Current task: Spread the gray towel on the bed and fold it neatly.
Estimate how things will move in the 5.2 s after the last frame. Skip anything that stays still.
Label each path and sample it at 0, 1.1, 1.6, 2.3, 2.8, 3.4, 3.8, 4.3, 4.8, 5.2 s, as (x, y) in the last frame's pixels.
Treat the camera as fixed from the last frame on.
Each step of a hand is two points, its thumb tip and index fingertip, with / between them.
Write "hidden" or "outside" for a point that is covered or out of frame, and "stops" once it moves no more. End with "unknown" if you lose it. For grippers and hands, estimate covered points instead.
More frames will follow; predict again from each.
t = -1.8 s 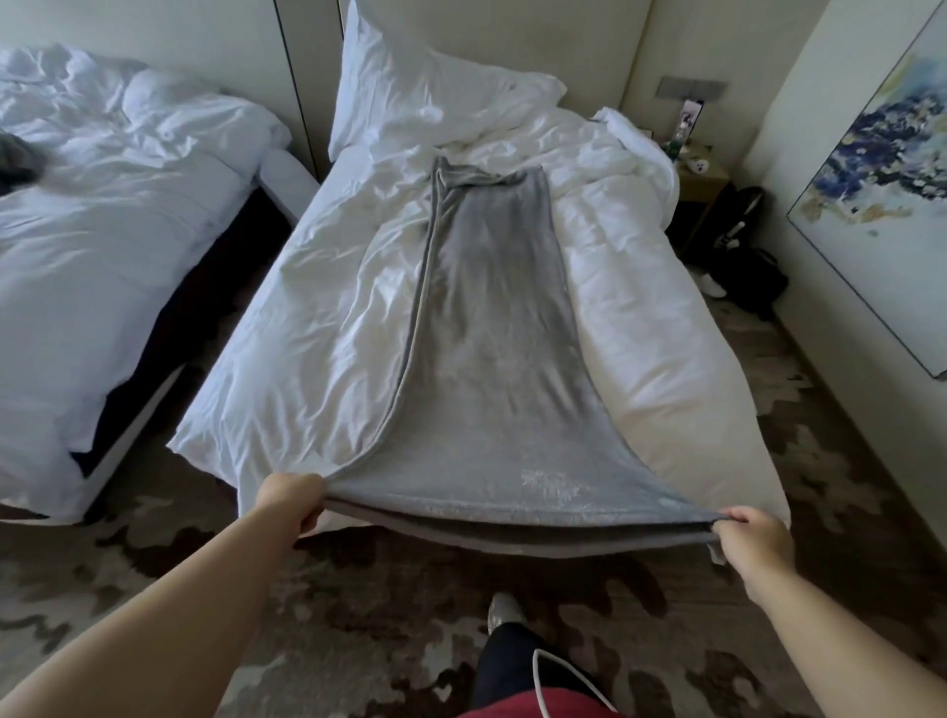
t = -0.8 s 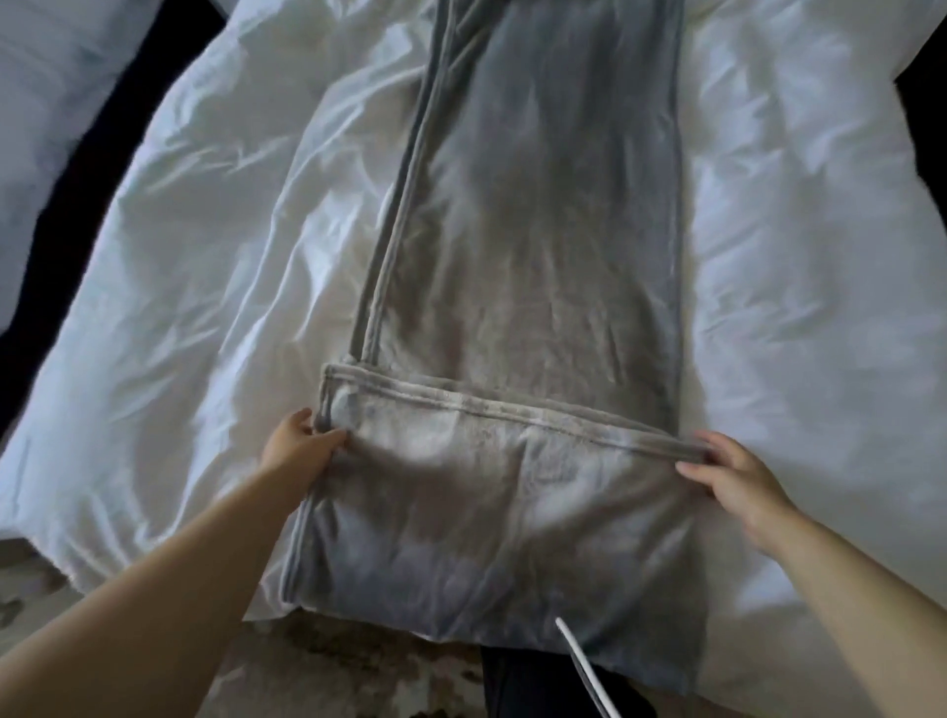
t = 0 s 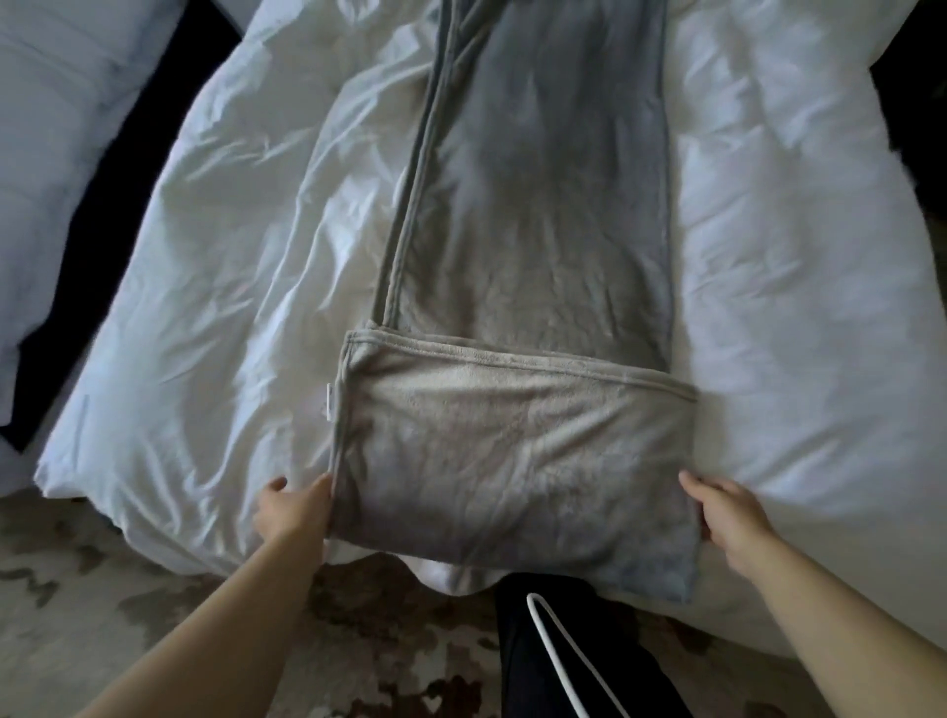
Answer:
gray towel: (525, 318) (545, 460) (491, 648) (513, 403) (527, 301) (523, 304) (523, 298) (512, 340) (458, 621) (444, 650)
left hand: (332, 469)/(287, 479) (166, 577)/(187, 559) outside (295, 467)/(282, 478) (369, 357)/(385, 376) (359, 479)/(345, 491) (366, 453)/(362, 487) (311, 461)/(314, 469) outside outside
right hand: (675, 475)/(675, 486) outside/(923, 693) outside (768, 512)/(767, 520) (666, 395)/(656, 414) (660, 537)/(662, 542) (643, 518)/(633, 532) (733, 540)/(728, 533) outside outside

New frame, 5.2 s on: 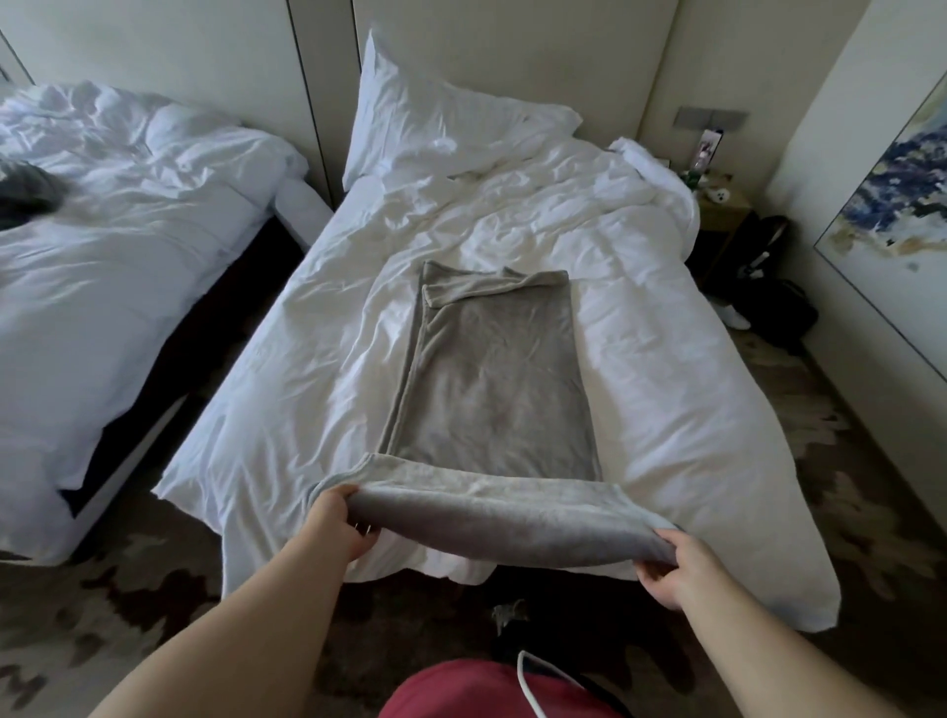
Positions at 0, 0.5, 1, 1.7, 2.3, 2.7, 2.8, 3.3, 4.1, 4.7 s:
gray towel: (493, 432) (499, 372) (497, 374) (493, 371) (482, 377) (474, 470) (472, 470) (477, 418) (496, 390) (488, 394)
left hand: (372, 480)/(363, 496) (387, 356)/(391, 370) (399, 419)/(398, 428) (411, 428)/(404, 447) (371, 408)/(361, 422) (343, 526)/(336, 541) (344, 521)/(334, 543) (355, 441)/(360, 454) (422, 352)/(427, 355) (427, 374)/(430, 353)
right hand: (643, 525)/(643, 531) (625, 378)/(616, 388) (582, 425)/(581, 432) (589, 448)/(587, 461) (622, 424)/(623, 432) (616, 531)/(621, 551) (614, 530)/(617, 555) (605, 448)/(601, 460) (558, 362)/(563, 355) (554, 347)/(554, 343)

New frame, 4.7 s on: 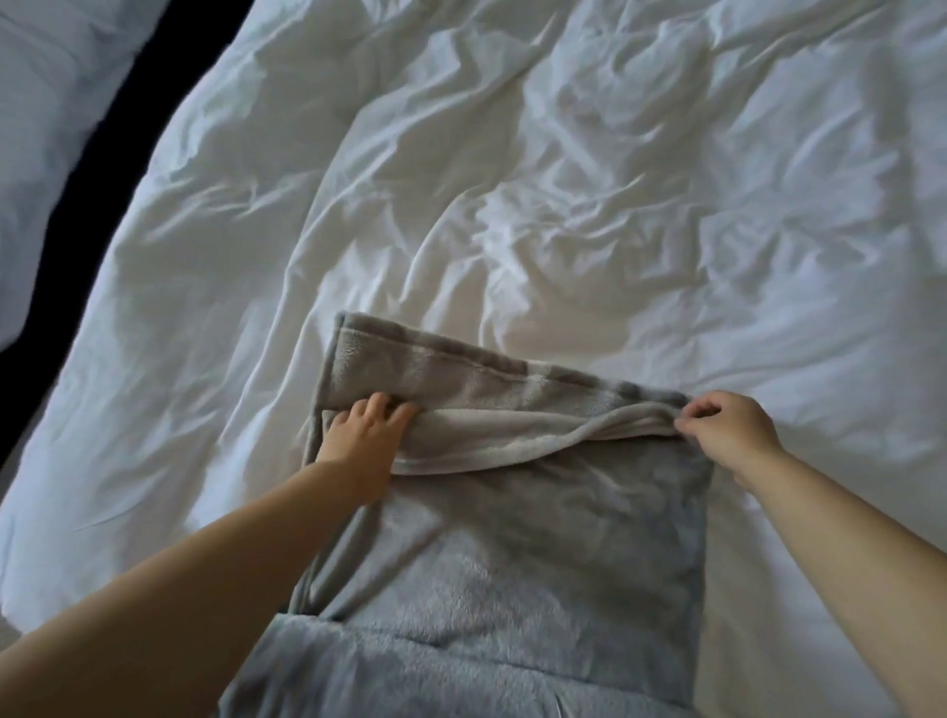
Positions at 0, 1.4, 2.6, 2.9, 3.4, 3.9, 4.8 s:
gray towel: (503, 548) outside outside outside (507, 615) (508, 678) (506, 605)
left hand: (389, 472)/(408, 404) outside (280, 701)/(258, 711) (251, 638)/(250, 612) (311, 616)/(290, 642) (266, 658)/(273, 666) (429, 536)/(420, 485)
right hand: (674, 424)/(679, 419) outside outside outside (718, 686)/(723, 692) outside (457, 552)/(461, 498)

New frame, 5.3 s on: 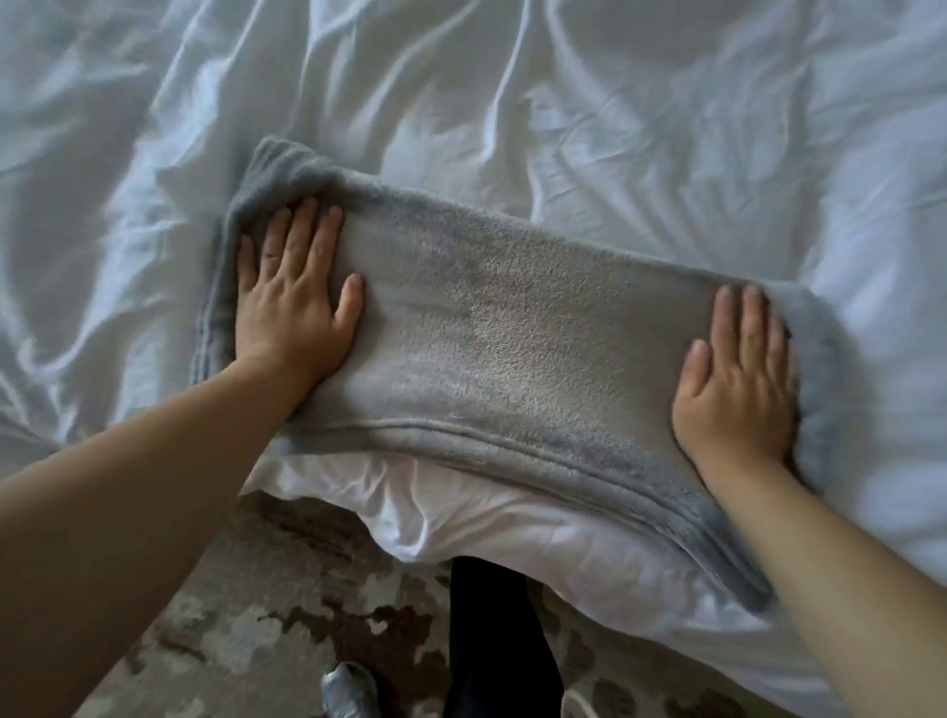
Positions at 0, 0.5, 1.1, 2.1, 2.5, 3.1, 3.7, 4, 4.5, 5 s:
gray towel: (518, 348) (532, 367) (530, 352) (408, 303) (433, 315) (426, 304) (397, 294) (294, 277) (195, 219) (226, 267)
left hand: (356, 277)/(328, 210) (511, 314)/(527, 278) (670, 365)/(658, 350) (627, 376)/(492, 315) (599, 383)/(571, 349) (593, 355)/(550, 314) (494, 343)/(483, 274) (307, 300)/(321, 310) (123, 278)/(123, 266) (238, 303)/(178, 241)
right hand: (700, 344)/(731, 297) (842, 360)/(787, 366) (787, 380)/(745, 389) (573, 336)/(572, 332) (638, 288)/(658, 186) (553, 265)/(613, 278) (489, 240)/(560, 304) (278, 206)/(387, 241) (148, 201)/(193, 219) (209, 181)/(224, 188)

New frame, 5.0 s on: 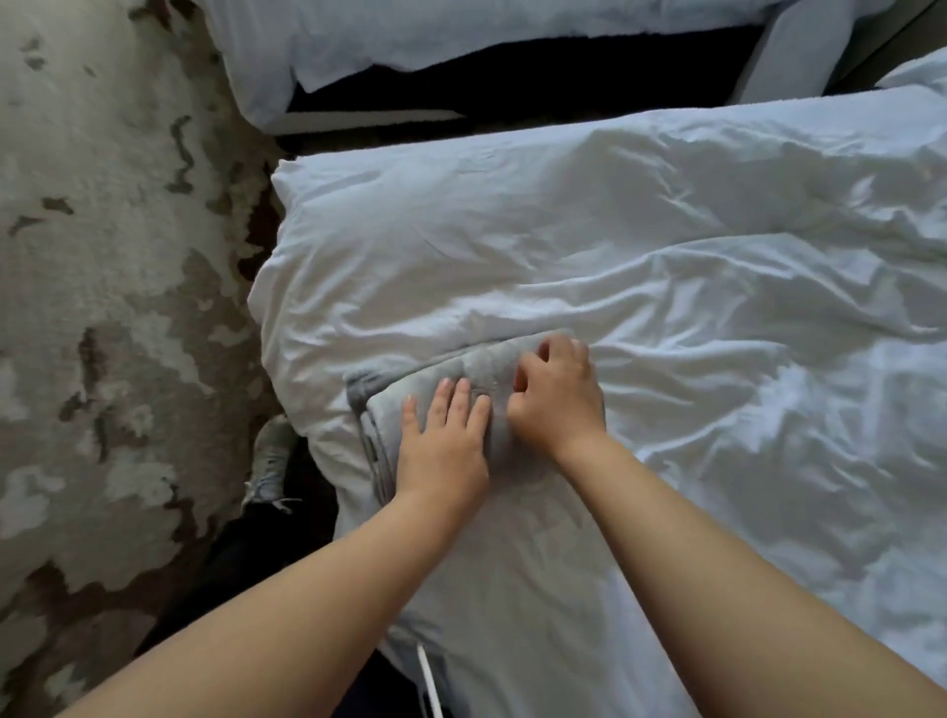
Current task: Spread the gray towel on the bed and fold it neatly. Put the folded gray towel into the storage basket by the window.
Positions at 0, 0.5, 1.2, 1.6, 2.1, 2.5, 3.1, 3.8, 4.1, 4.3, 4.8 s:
gray towel: (485, 415) (478, 415) (460, 410) (461, 414) (479, 421) (479, 416) (467, 430) (466, 440) (467, 445) (476, 449) (451, 468)
left hand: (472, 434)/(479, 378) (462, 391)/(441, 358) (441, 388)/(432, 376) (441, 387)/(430, 371) (440, 414)/(371, 393) (442, 405)/(404, 403) (423, 399)/(386, 397) (433, 416)/(433, 378) (409, 419)/(363, 388) (410, 416)/(380, 415) (369, 414)/(381, 434)
right hand: (524, 390)/(521, 386) (485, 394)/(488, 349) (466, 387)/(471, 359) (468, 382)/(472, 349) (521, 378)/(558, 347) (534, 371)/(529, 375) (538, 400)/(565, 411) (505, 397)/(516, 363) (545, 403)/(565, 381) (540, 409)/(538, 430) (524, 452)/(509, 457)

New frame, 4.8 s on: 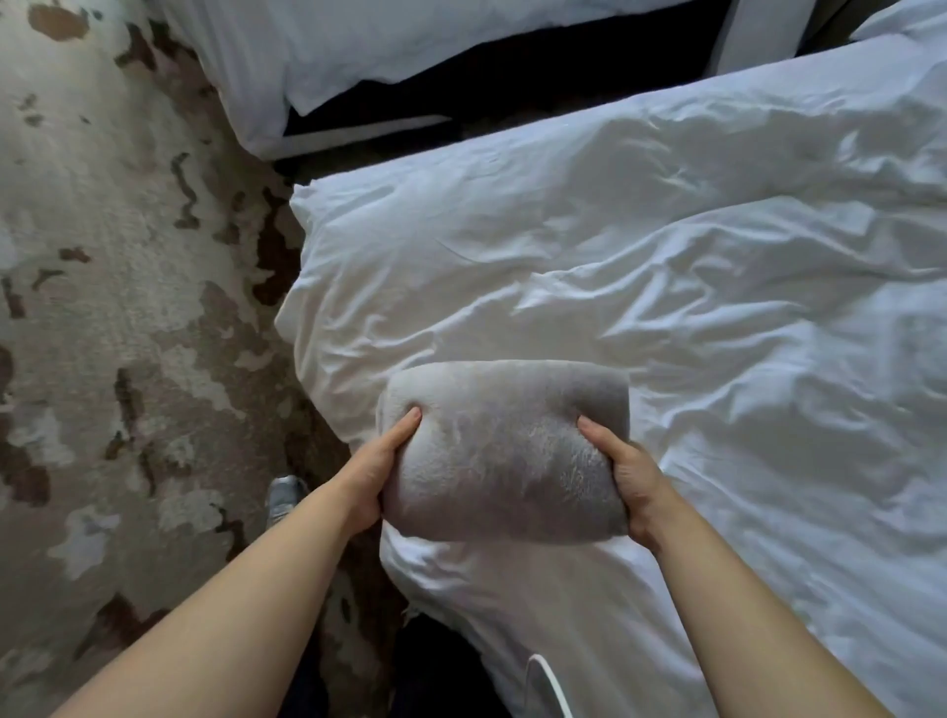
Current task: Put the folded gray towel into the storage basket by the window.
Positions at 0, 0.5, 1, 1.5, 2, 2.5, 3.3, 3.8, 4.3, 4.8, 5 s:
gray towel: (506, 450) (88, 201) outside outside outside outside outside outside outside outside outside
left hand: (429, 409)/(433, 429) outside/(62, 236) outside outside outside outside outside outside outside outside outside
right hand: (573, 426)/(555, 435) (123, 48)/(185, 122) outside outside outside outside outside outside outside outside outside

